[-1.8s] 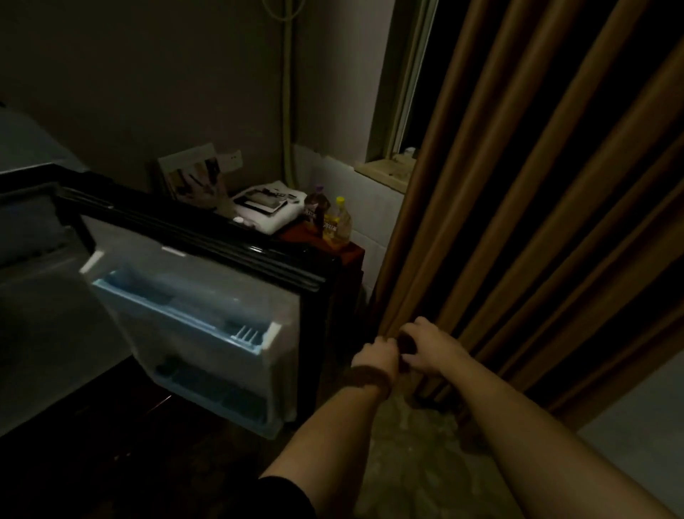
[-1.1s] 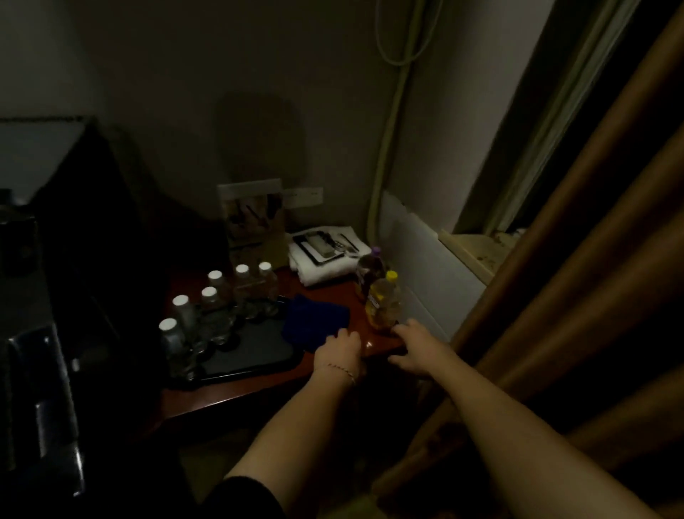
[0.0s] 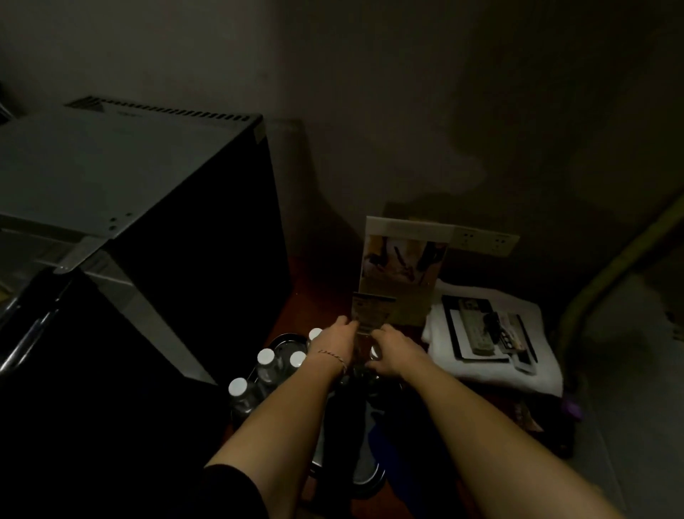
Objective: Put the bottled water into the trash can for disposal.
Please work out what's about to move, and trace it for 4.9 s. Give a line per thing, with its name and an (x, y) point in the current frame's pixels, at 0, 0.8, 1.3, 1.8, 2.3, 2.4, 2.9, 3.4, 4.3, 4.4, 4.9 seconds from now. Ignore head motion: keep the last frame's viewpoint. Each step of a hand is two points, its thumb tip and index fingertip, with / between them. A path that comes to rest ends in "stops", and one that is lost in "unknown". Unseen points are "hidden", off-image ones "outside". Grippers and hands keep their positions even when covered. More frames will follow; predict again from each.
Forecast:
clear water bottle with white cap: (351, 369) outside outside outside outside outside outside outside outside outside outside
clear water bottle with white cap: (376, 377) outside outside outside outside outside outside outside outside outside outside
left hand: (353, 348)/(356, 326) (345, 507)/(335, 480) outside outside outside outside outside outside outside outside outside
right hand: (367, 364)/(369, 339) (376, 501)/(369, 479) outside outside outside outside outside outside outside outside outside

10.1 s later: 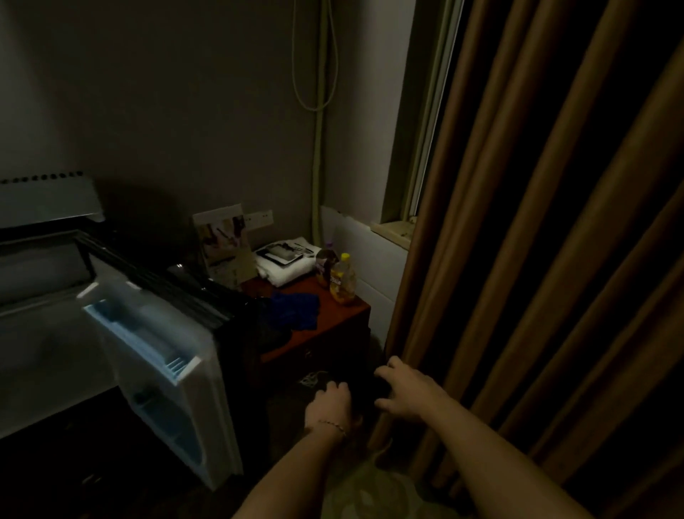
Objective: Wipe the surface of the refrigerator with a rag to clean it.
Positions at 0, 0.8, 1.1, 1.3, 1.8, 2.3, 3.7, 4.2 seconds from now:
blue rag: (291, 311) (291, 311) (291, 311) (286, 310) (291, 317) (292, 295) (95, 247) (18, 229)
black mini fridge door: (166, 364) (166, 364) (166, 364) (166, 364) (166, 364) (166, 364) (28, 407) (22, 382)
left hand: (361, 418)/(345, 390) (299, 306)/(279, 303) (292, 312)/(274, 311) (285, 321)/(266, 320) (283, 325)/(264, 326) (283, 317)/(261, 317) (86, 417)/(48, 406) outside
right hand: (374, 399)/(372, 367) (308, 301)/(302, 290) (297, 308)/(292, 298) (292, 315)/(283, 301) (291, 308)/(283, 304) (302, 286)/(293, 278) (119, 245)/(98, 221) (33, 221)/(15, 197)

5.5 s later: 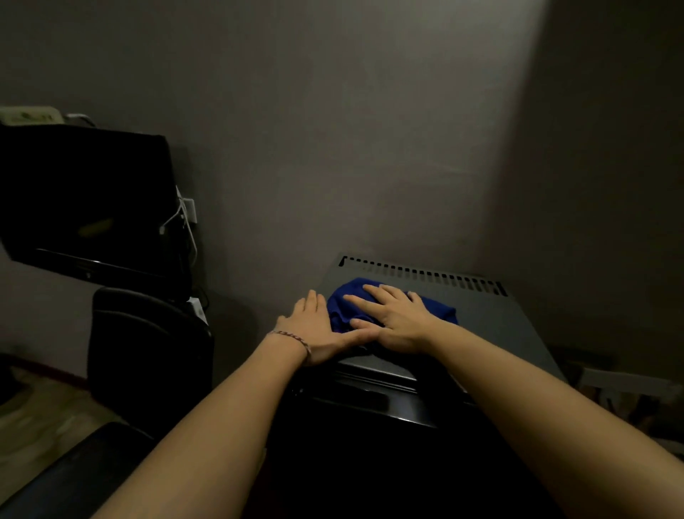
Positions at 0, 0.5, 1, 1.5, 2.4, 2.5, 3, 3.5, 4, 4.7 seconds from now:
blue rag: (374, 305) (354, 280) (400, 298) (447, 349) (453, 290) (453, 291) (474, 345) (334, 344) (358, 304) (429, 297)
left hand: (376, 332)/(323, 292) (376, 338)/(325, 293) (377, 339)/(331, 294) (378, 338)/(344, 299) (374, 327)/(358, 295) (374, 327)/(358, 295) (371, 325)/(354, 300) (276, 314)/(280, 305) (322, 302)/(318, 302) (358, 325)/(343, 295)
right hand: (353, 320)/(346, 293) (334, 283)/(334, 265) (378, 303)/(382, 281) (414, 361)/(415, 325) (427, 288)/(433, 273) (429, 289)/(434, 274) (444, 352)/(451, 322) (284, 353)/(300, 319) (322, 306)/(329, 283) (403, 296)/(415, 278)

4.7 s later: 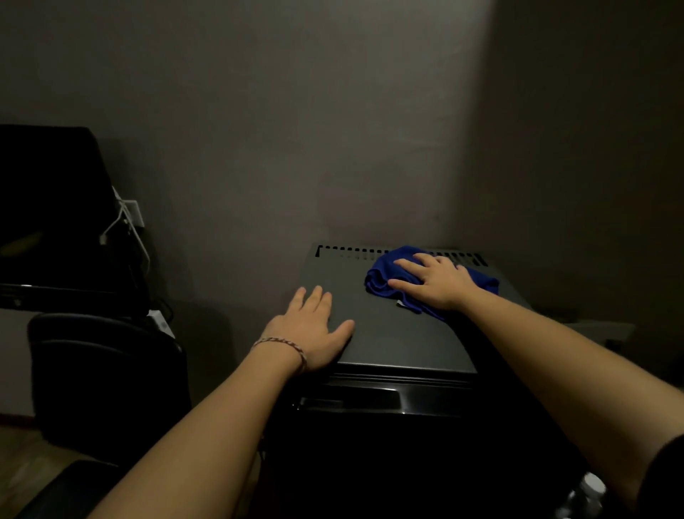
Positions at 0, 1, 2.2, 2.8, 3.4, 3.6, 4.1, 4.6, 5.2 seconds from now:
blue rag: (417, 278) (457, 281) (347, 270) (423, 263) (374, 341) (314, 329) (360, 331) (482, 327) (495, 323)
left hand: (351, 319)/(329, 289) (352, 319)/(331, 288) (329, 294)/(313, 277) (332, 295)/(322, 287) (290, 310)/(287, 309) (245, 315)/(248, 316) (263, 321)/(265, 315) (378, 354)/(370, 322) (423, 326)/(398, 303)
right hand: (392, 281)/(398, 261) (431, 279)/(438, 262) (323, 276)/(317, 258) (407, 263)/(404, 248) (347, 360)/(336, 319) (270, 353)/(268, 316) (346, 331)/(335, 310) (473, 327)/(463, 303) (492, 327)/(472, 301)

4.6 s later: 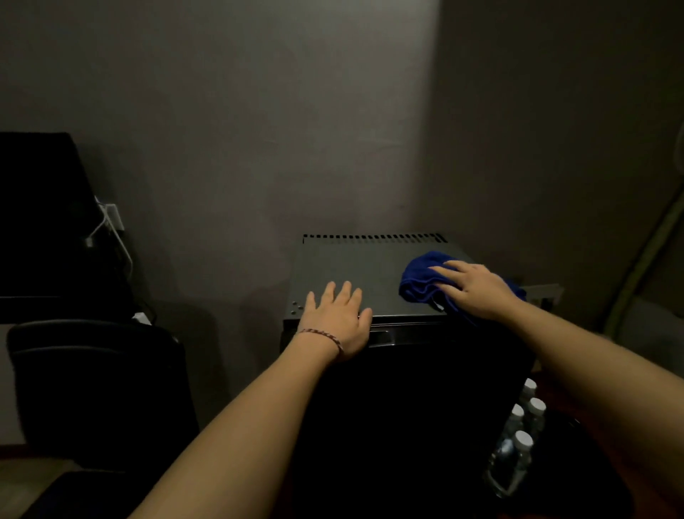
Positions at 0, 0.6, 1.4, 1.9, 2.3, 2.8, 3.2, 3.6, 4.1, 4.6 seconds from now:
blue rag: (444, 282) (453, 280) (473, 264) (476, 263) (454, 245) (464, 263) (485, 288) (469, 274) (457, 267) (499, 294)
left hand: (368, 307)/(358, 287) (400, 286)/(377, 272) (436, 266)/(414, 270) (443, 269)/(420, 247) (439, 257)/(418, 248) (475, 268)/(452, 256) (476, 267)/(455, 258) (486, 265)/(450, 259) (474, 266)/(452, 256) (480, 266)/(448, 258)
right hand: (437, 283)/(429, 267) (451, 283)/(435, 265) (483, 270)/(475, 252) (487, 268)/(473, 250) (467, 249)/(448, 238) (471, 278)/(464, 257) (488, 305)/(478, 284) (468, 290)/(466, 268) (460, 271)/(448, 262) (503, 318)/(500, 288)

